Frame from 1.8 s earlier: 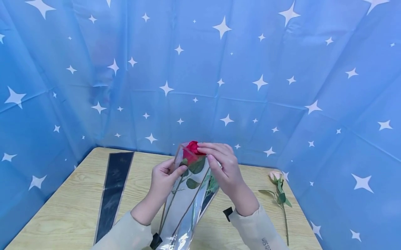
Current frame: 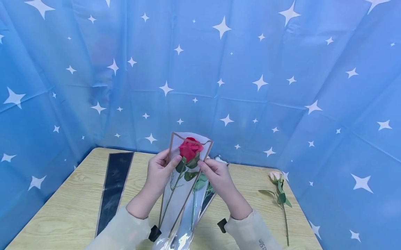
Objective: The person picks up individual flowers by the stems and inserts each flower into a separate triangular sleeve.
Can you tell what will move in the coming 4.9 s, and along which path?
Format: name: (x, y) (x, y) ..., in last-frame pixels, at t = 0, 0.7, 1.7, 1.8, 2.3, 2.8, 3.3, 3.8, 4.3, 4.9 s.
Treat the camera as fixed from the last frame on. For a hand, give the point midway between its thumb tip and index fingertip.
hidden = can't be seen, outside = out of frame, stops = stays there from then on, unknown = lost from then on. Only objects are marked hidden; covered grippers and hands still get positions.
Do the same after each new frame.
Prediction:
red rose: (184, 172) (196, 161) (185, 152) (185, 152) (180, 153) (183, 167) (182, 177) stops
white triangular flower sleeve: (179, 190) (187, 183) (187, 179) (186, 179) (186, 183) (188, 193) (188, 199) stops
left hand: (184, 153) (189, 189) (188, 187) (189, 187) (189, 187) (191, 194) (192, 199) (184, 198) stops
right hand: (205, 169) (215, 156) (200, 175) (198, 179) (196, 188) (199, 199) (200, 201) (203, 201) (202, 203) (206, 204)

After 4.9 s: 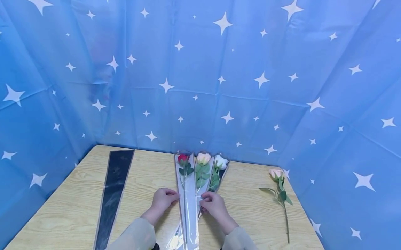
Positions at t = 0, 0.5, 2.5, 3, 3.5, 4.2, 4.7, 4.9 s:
black triangular flower sleeve: (113, 192) (113, 192) (112, 194) (115, 193) (115, 193) (120, 197) (126, 196) (130, 193)
pale pink rose: (281, 194) (281, 194) (282, 194) (281, 194) (280, 195) (277, 189) (269, 177) (265, 173)
left hand: (183, 196) (163, 186) (111, 188) (111, 180) (112, 179) (115, 170) (124, 159) (126, 158)
right hand: (206, 202) (228, 200) (294, 222) unknown

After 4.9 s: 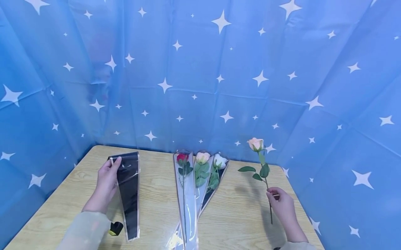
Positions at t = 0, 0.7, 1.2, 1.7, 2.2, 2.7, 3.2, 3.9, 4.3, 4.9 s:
black triangular flower sleeve: (130, 193) (139, 186) (149, 182) (147, 188) (153, 190) (158, 193) (161, 198) (166, 198) (168, 199) (171, 200)
pale pink rose: (264, 172) (245, 167) (238, 165) (238, 157) (230, 148) (224, 141) (226, 134) (243, 124) (245, 123) (230, 126)
left hand: (125, 158) (137, 153) (151, 158) (157, 158) (165, 158) (171, 161) (176, 167) (182, 170) (184, 171) (186, 172)
right hand: (273, 193) (256, 187) (248, 185) (247, 177) (236, 171) (227, 166) (223, 162) (225, 149) (223, 146) (213, 150)

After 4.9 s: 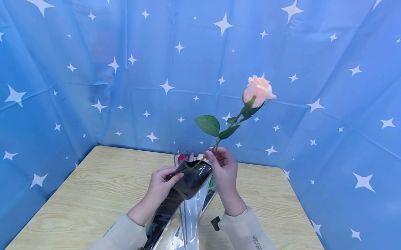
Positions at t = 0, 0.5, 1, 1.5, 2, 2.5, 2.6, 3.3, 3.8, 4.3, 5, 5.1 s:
pale pink rose: (231, 127) (227, 127) (224, 129) (227, 130) (222, 133) (224, 134) (223, 134) (219, 136) (213, 141) (215, 140) (213, 143) (213, 143)
right hand: (214, 152) (212, 154) (207, 157) (213, 150) (209, 155) (216, 150) (215, 150) (216, 149) (210, 153) (214, 146) (213, 151) (215, 149)

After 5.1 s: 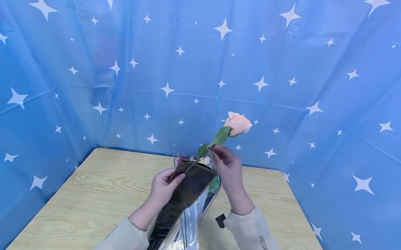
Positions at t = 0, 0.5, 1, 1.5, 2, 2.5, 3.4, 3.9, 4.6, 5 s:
pale pink rose: (213, 144) (215, 146) (208, 150) (206, 150) (203, 152) (203, 151) (204, 152) (200, 156) (193, 163) (192, 161)
right hand: (215, 151) (224, 146) (219, 149) (218, 148) (214, 150) (214, 150) (215, 150) (210, 153) (206, 157) (207, 154)

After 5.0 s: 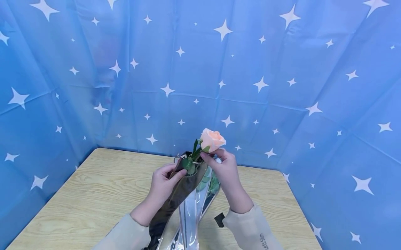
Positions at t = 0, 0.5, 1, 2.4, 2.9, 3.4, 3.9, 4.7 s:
pale pink rose: (192, 161) (191, 165) (189, 167) (186, 172) (185, 174) (184, 177) (182, 179) (181, 181)
left hand: (190, 170) (191, 169) (189, 168) (187, 166) (186, 166) stops
right hand: (207, 154) (204, 154) (216, 151) (209, 152) (206, 154) (204, 155) (203, 158) (203, 158)

